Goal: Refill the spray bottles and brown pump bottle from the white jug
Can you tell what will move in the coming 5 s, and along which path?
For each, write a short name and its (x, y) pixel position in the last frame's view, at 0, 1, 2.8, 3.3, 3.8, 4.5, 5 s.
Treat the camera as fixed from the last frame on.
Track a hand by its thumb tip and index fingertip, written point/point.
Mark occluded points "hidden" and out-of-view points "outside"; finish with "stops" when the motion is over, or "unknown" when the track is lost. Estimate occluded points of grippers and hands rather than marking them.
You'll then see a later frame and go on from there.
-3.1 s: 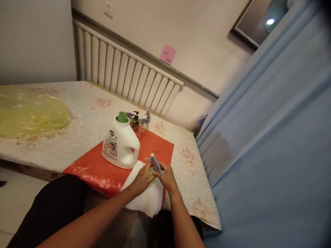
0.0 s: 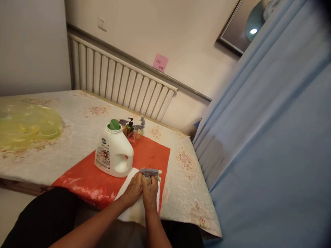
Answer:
clear yellow spray bottle: (145, 185) (143, 182) hidden (135, 148) stops
grey trigger spray head with tube: (150, 173) (154, 172) hidden (140, 138) stops
left hand: (146, 181)/(147, 174) (143, 188)/(141, 171) unknown

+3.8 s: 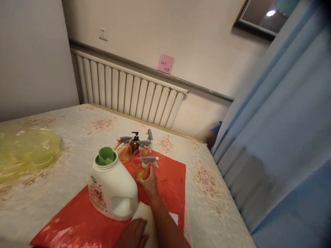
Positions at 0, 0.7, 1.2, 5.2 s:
left hand: (146, 236)/(146, 223) (146, 231)/(147, 223) (143, 241)/(146, 241) (151, 211)/(147, 216)
right hand: (137, 179)/(149, 164) (161, 233)/(160, 220) outside unknown

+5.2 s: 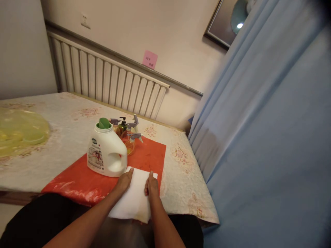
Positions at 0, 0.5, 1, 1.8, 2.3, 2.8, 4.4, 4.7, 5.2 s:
grey trigger spray head with tube: (136, 137) (136, 137) (136, 137) (136, 137) (136, 137) (136, 137) (134, 137) (134, 137) (144, 139)
left hand: (136, 171)/(134, 176) (136, 171)/(134, 175) (136, 171)/(134, 176) (136, 170)/(134, 177) (135, 168)/(134, 178) (133, 168)/(133, 179) (128, 186)/(132, 184) (131, 186)/(132, 184) (132, 174)/(136, 176)

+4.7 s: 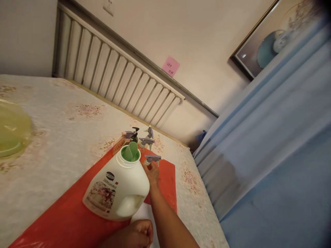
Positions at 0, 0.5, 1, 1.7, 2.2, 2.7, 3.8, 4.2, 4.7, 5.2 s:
clear yellow spray bottle: (145, 169) (154, 175) (160, 215) (161, 227) (160, 227) (158, 230) (161, 225) (157, 227) (157, 222) (157, 222)
grey trigger spray head with tube: (153, 159) (169, 166) (189, 200) (193, 215) (193, 214) (189, 212) (192, 210) (191, 211) (199, 209) (224, 211)
left hand: (150, 244)/(151, 240) (155, 225)/(157, 224) (147, 208)/(160, 207) (153, 223)/(162, 211) (151, 225)/(164, 208) (149, 210)/(164, 216) (153, 225)/(162, 209) (148, 205)/(164, 224) (149, 206)/(162, 213) (149, 207)/(160, 213)
right hand: (144, 163)/(144, 165) (159, 169)/(159, 170) (173, 205)/(171, 202) (181, 211)/(177, 214) (181, 213)/(178, 210) (178, 217)/(175, 206) (182, 214)/(185, 200) (181, 217)/(181, 206) (191, 214)/(190, 204) (218, 214)/(218, 208)

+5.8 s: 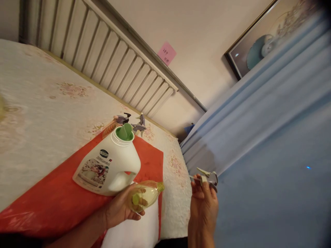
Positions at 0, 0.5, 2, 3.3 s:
clear yellow spray bottle: (145, 195) (146, 197) (146, 194) (142, 204)
grey trigger spray head with tube: (209, 179) (166, 157) (148, 164) (148, 164)
left hand: (138, 184)/(147, 191) (138, 183)/(149, 191) (139, 183)/(150, 190) (142, 218)/(149, 189)
right hand: (203, 180)/(205, 178) (163, 161)/(163, 162) (159, 192)/(159, 184) (141, 213)/(147, 191)

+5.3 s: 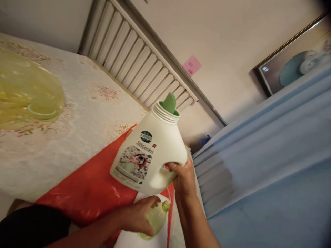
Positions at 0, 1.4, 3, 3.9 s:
clear yellow spray bottle: (156, 218) (127, 171) stops
white jug with green spout: (148, 152) (174, 187) (174, 192) (175, 193)
left hand: (150, 237)/(161, 206) (130, 180)/(130, 160) (121, 180)/(129, 160) (121, 181)/(130, 161)
right hand: (167, 164)/(170, 156) (186, 181)/(188, 181) (180, 179)/(173, 173) (182, 178)/(175, 174)

